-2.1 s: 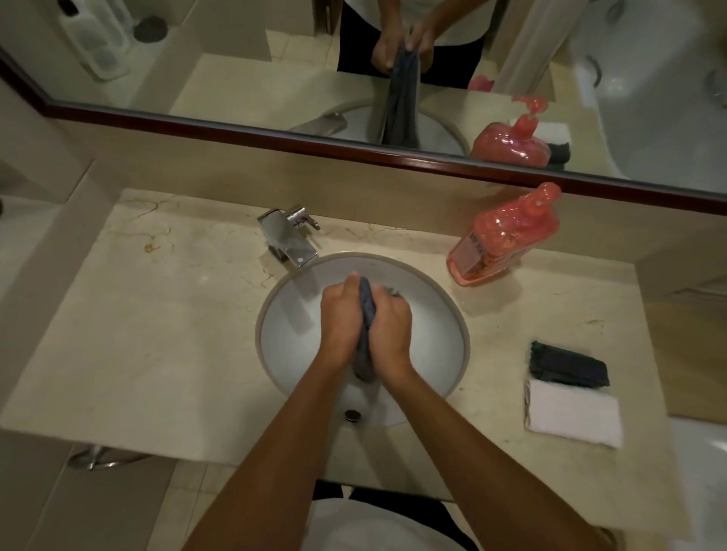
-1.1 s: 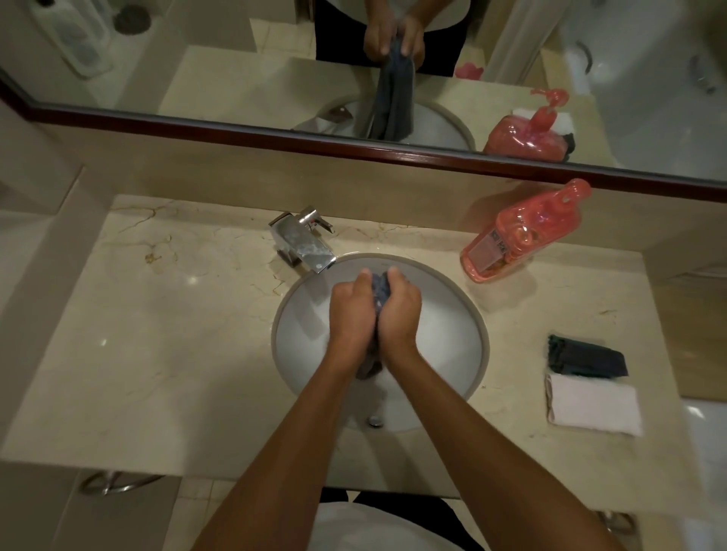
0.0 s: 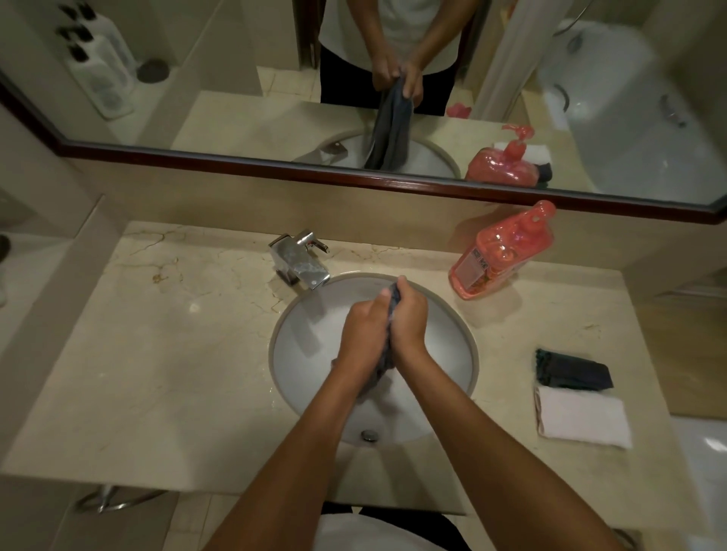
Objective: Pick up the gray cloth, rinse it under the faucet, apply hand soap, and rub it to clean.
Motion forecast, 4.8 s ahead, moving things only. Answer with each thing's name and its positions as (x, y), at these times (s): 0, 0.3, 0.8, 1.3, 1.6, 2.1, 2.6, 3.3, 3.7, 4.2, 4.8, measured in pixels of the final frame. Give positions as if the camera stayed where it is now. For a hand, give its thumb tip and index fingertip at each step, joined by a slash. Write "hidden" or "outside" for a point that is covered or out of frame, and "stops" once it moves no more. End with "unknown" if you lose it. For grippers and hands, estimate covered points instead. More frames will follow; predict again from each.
gray cloth: (387, 335) (372, 331) (395, 324) (383, 325) (397, 323) (390, 324) (407, 305) (393, 327) (391, 340) (386, 349) (385, 337)
left hand: (383, 291)/(399, 324) (368, 285)/(385, 316) (384, 286)/(405, 313) (374, 280)/(392, 309) (387, 287)/(412, 313) (362, 262)/(390, 280) (404, 295)/(409, 295) (372, 274)/(395, 298) (378, 288)/(396, 312) (385, 285)/(409, 305) (373, 277)/(402, 302)
right hand: (400, 280)/(393, 301) (390, 288)/(380, 310) (407, 278)/(398, 300) (395, 296)/(380, 315) (404, 279)/(389, 307) (375, 323)/(385, 309) (410, 272)/(415, 258) (406, 284)/(394, 301) (412, 277)/(406, 302) (402, 277)/(391, 306) (400, 267)/(384, 307)

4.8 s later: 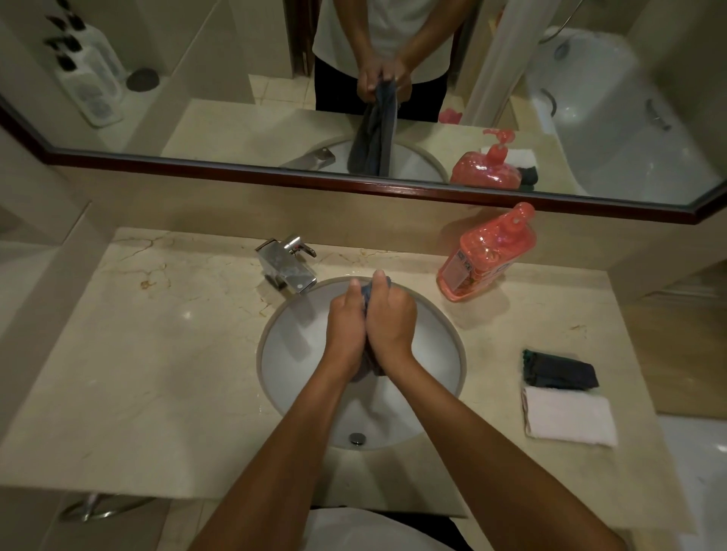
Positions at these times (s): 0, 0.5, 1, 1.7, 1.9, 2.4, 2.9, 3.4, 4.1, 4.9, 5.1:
gray cloth: (367, 339) (367, 327) (370, 328) (381, 331) (375, 335) (364, 333) (365, 331) (373, 324) (374, 325) (377, 334) (370, 342)
left hand: (355, 280)/(385, 304) (356, 273)/(371, 293) (364, 273)/(374, 292) (359, 296)/(362, 320) (363, 317)/(355, 325) (358, 305)/(361, 312) (358, 280)/(357, 283) (340, 269)/(357, 288) (356, 268)/(371, 286) (364, 273)/(390, 289) (359, 268)/(369, 297)
right hand: (381, 269)/(366, 308) (382, 289)/(372, 308) (395, 281)/(384, 273) (392, 280)/(382, 304) (393, 301)/(391, 310) (397, 325)/(393, 324) (384, 331)/(386, 333) (396, 277)/(381, 289) (395, 271)/(382, 299) (380, 283)/(371, 271) (358, 300)/(359, 297)

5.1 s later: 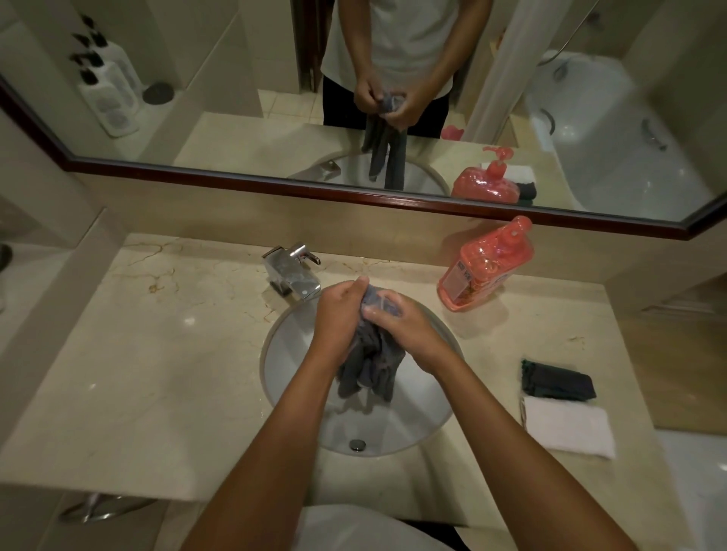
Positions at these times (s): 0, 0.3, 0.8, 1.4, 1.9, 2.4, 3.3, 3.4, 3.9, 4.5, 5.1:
gray cloth: (373, 347) (384, 329) (380, 320) (374, 349) (363, 334) (374, 335) (373, 335) (377, 334) (385, 310) (374, 335) (371, 336)
left hand: (363, 275)/(372, 303) (362, 285)/(396, 309) (336, 290)/(352, 295) (366, 288)/(390, 313) (349, 283)/(365, 314) (354, 280)/(379, 300) (349, 274)/(364, 307) (356, 281)/(375, 322) (346, 289)/(358, 296) (356, 283)/(388, 300) (352, 292)/(370, 303)
right hand: (362, 305)/(362, 303) (389, 276)/(381, 282) (421, 275)/(425, 278) (399, 284)/(384, 310) (381, 289)/(369, 309) (402, 288)/(390, 307) (387, 287)/(377, 300) (392, 277)/(386, 292) (413, 275)/(408, 282) (387, 285)/(382, 310) (397, 288)/(390, 315)

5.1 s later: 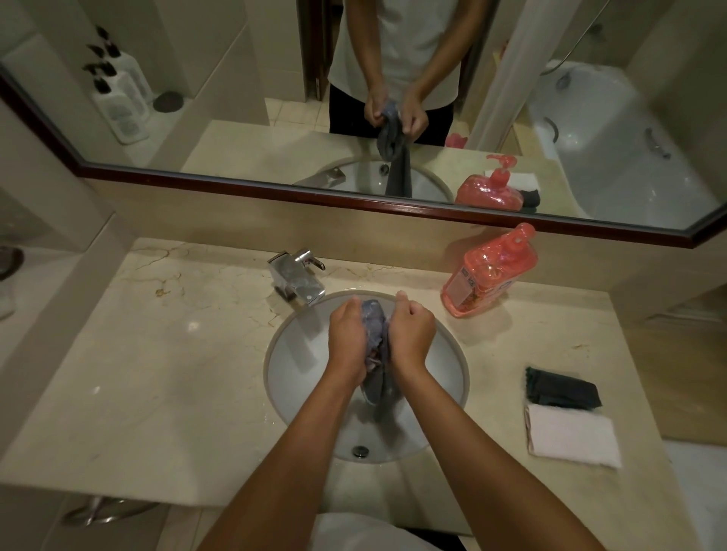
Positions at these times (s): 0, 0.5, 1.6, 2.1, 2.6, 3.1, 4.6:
gray cloth: (375, 341) (376, 345) (399, 300) (381, 321) (372, 350) (370, 322) (371, 334)
left hand: (357, 297)/(374, 308) (369, 298)/(386, 311) (394, 336)/(391, 329) (351, 303)/(361, 304) (357, 300)/(374, 309) (348, 287)/(374, 307) (348, 288)/(367, 312)
right hand: (401, 294)/(394, 320) (405, 296)/(390, 317) (429, 254)/(420, 254) (396, 295)/(409, 277) (386, 292)/(389, 304) (366, 312)/(378, 291) (377, 316)/(383, 309)

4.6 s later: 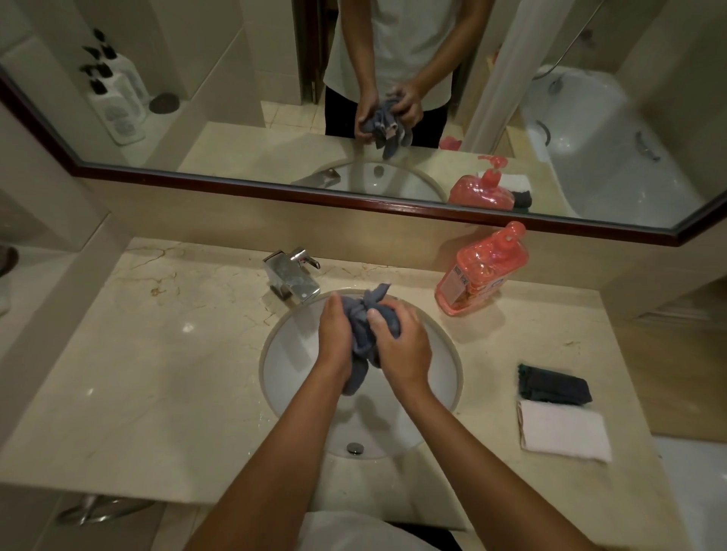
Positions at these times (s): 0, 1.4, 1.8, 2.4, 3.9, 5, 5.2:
gray cloth: (365, 329) (377, 332) (366, 318) (387, 316) (369, 321) (371, 346) (373, 345)
left hand: (343, 285)/(362, 309) (362, 294)/(362, 313) (341, 281)/(376, 301) (365, 306)/(363, 300) (351, 294)/(361, 309) (354, 302)/(369, 321) (355, 297)/(363, 319)
right hand: (371, 311)/(377, 305) (400, 291)/(397, 305) (351, 324)/(382, 299) (397, 294)/(414, 300) (376, 299)/(375, 301) (389, 294)/(388, 312) (398, 296)/(393, 308)

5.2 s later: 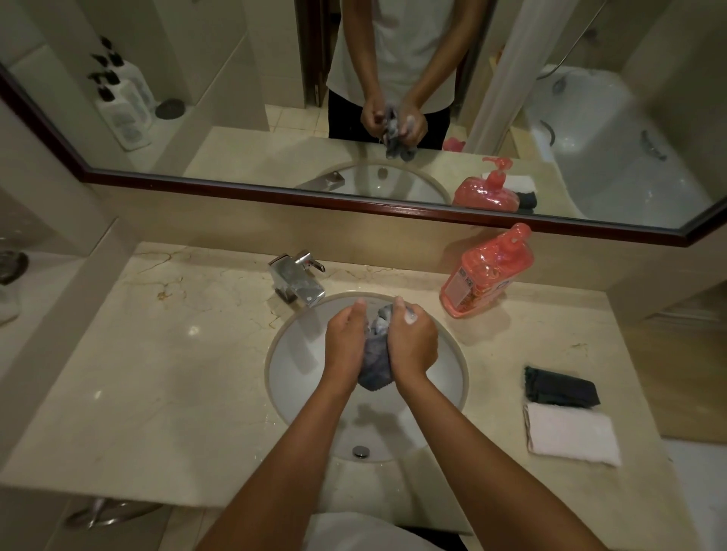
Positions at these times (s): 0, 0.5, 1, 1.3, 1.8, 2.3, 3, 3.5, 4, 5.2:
gray cloth: (378, 348) (374, 332) (364, 329) (366, 336) (369, 348) (368, 330) (380, 325) (391, 319) (384, 336) (378, 329)
left hand: (360, 301)/(368, 322) (361, 313)/(356, 310) (342, 296)/(348, 297) (363, 295)/(371, 310) (363, 315)/(363, 323) (349, 297)/(357, 294) (371, 302)/(377, 307) (370, 297)/(378, 298) (377, 298)/(387, 319) (363, 306)/(358, 287)
right hand: (403, 299)/(399, 310) (405, 301)/(402, 290) (386, 306)/(375, 310) (381, 306)/(374, 316) (391, 304)/(380, 322) (386, 321)/(372, 306) (399, 298)/(409, 292) (409, 293)/(406, 292) (395, 304)/(392, 314) (386, 310)/(374, 306)

